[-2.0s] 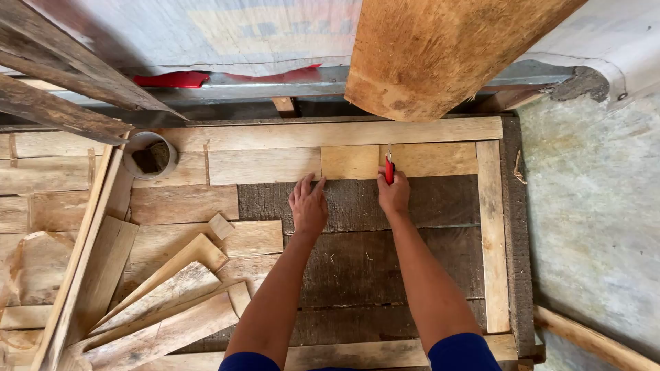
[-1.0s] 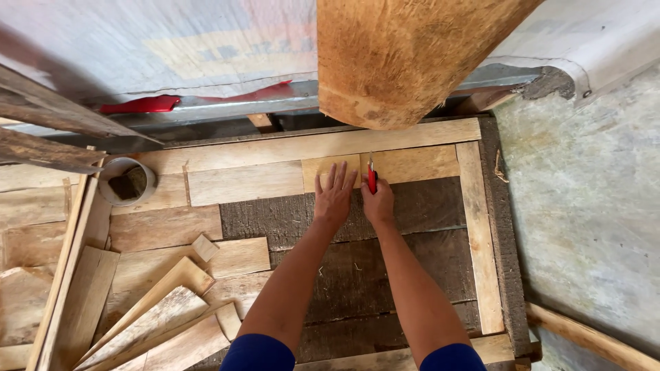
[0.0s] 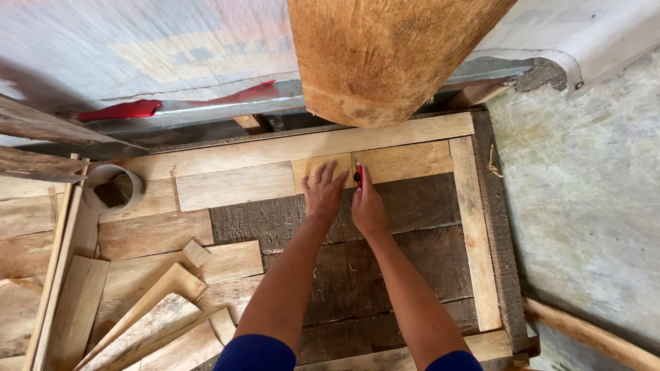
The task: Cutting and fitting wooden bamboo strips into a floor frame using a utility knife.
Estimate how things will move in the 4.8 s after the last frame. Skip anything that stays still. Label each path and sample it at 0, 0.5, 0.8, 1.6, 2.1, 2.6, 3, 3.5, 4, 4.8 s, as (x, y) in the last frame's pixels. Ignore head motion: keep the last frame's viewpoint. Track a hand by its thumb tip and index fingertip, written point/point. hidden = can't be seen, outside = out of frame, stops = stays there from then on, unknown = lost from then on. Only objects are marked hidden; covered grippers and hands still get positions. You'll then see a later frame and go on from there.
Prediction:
red utility knife: (358, 173) (357, 173) (355, 172) (353, 174) (352, 176) (356, 198) (364, 204) (356, 174) (354, 173) (364, 198)
right hand: (357, 188)/(365, 164) (354, 189)/(364, 163) (353, 188)/(363, 162) (351, 192)/(361, 164) (352, 195)/(361, 166) (354, 219)/(362, 188) (360, 223)/(371, 196) (355, 191)/(363, 164) (353, 190)/(363, 162) (362, 216)/(372, 189)

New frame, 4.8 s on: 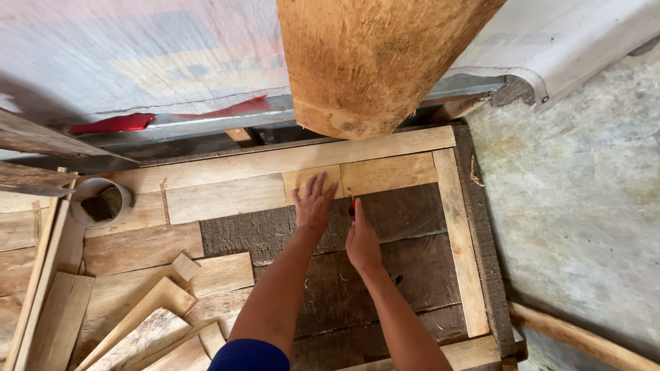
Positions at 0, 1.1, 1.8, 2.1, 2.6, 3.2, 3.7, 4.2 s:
red utility knife: (353, 208) (343, 182) (350, 224) (350, 192) (344, 184) (344, 185) (344, 200) (347, 223)
right hand: (351, 226)/(360, 199) (342, 198)/(353, 172) (350, 243)/(358, 217) (348, 207)/(357, 182) (344, 200)/(352, 174) (344, 200)/(352, 173) (343, 216)/(351, 188) (345, 243)/(355, 214)

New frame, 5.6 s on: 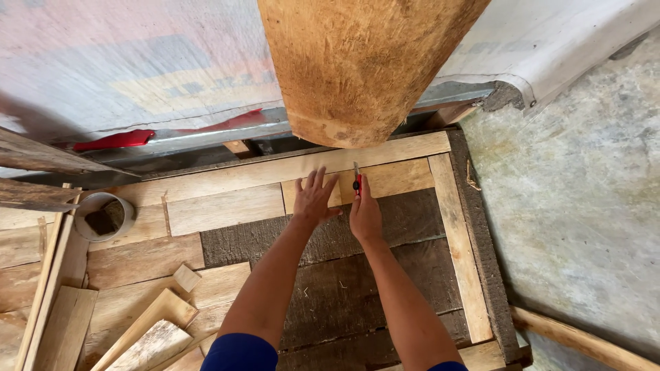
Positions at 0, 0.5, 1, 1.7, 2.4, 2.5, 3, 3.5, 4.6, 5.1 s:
red utility knife: (357, 182) (358, 182) (353, 182) (346, 183) (346, 184) (346, 184) (343, 197) (355, 205) (354, 190) (352, 192)
short yellow wood piece: (311, 194) (319, 218) (324, 236) (324, 236) (324, 236) (324, 236) (324, 236) (324, 236) (306, 191) (304, 191)
small square wood offcut: hidden (329, 185) (328, 189) (327, 190) (329, 186) (322, 186) (299, 166) hidden hidden hidden
left hand: (340, 216)/(335, 173) (350, 235)/(341, 195) (322, 203)/(314, 190) (322, 188)/(317, 190) (326, 183)/(322, 185) (317, 185)/(313, 188) (297, 173)/(297, 174) (319, 233)/(305, 213) (304, 211)/(309, 180) (302, 213)/(289, 188)
right hand: (356, 195)/(366, 175) (358, 194)/(368, 173) (353, 194)/(362, 173) (347, 196)/(354, 174) (347, 198)/(354, 175) (347, 196)/(355, 175) (342, 207)/(342, 199) (353, 216)/(357, 208) (352, 202)/(358, 191) (351, 204)/(357, 192)

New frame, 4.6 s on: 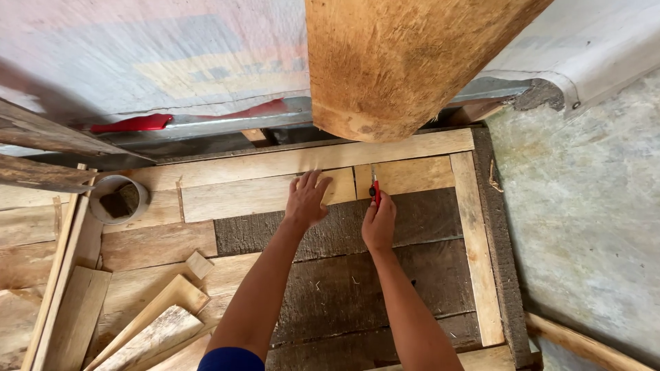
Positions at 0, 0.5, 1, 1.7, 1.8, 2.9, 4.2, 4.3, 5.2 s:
red utility knife: (375, 190) (373, 191) (372, 194) (360, 199) (360, 199) (369, 201) (287, 327) (275, 331) hidden
left hand: (322, 209)/(329, 177) (320, 210)/(307, 184) (317, 210)/(307, 193) (319, 208)/(308, 194) (318, 208)/(308, 194) (321, 213)/(309, 196) (263, 330)/(259, 329) (243, 334)/(239, 334) (113, 343)/(107, 332)
right hand: (373, 202)/(379, 191) (371, 204)/(378, 192) (370, 205)/(376, 194) (358, 212)/(361, 200) (358, 212)/(360, 200) (367, 211)/(368, 201) (293, 337)/(288, 326) (283, 341)/(280, 330) (150, 311)/(150, 289)

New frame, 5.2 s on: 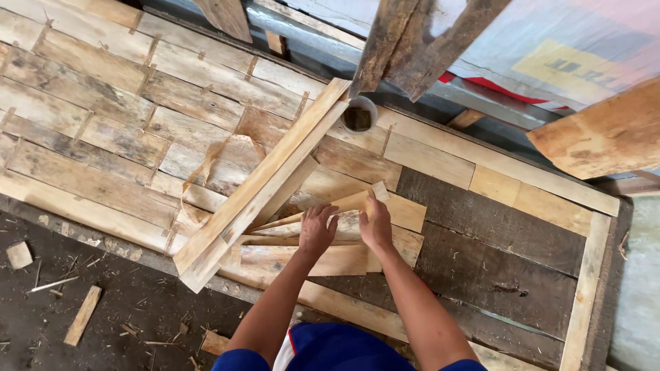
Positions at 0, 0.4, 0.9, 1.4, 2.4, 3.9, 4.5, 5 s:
long orange-tan wood strip: (263, 173) (263, 173) (269, 176) (261, 180) (257, 200) (426, 239) (455, 225) (463, 222)
left hand: (336, 217)/(336, 207) (314, 187)/(314, 181) (287, 160)/(280, 149) (271, 153)/(272, 155) (264, 173)/(260, 168) (435, 257)/(458, 229) (456, 238)/(469, 210) (465, 236)/(475, 206)
right hand: (362, 211)/(370, 196) (321, 161)/(321, 149) (296, 145)/(305, 137) (295, 146)/(299, 141) (289, 180)/(282, 182) (458, 266)/(475, 238) (485, 246)/(499, 219) (491, 242)/(507, 215)

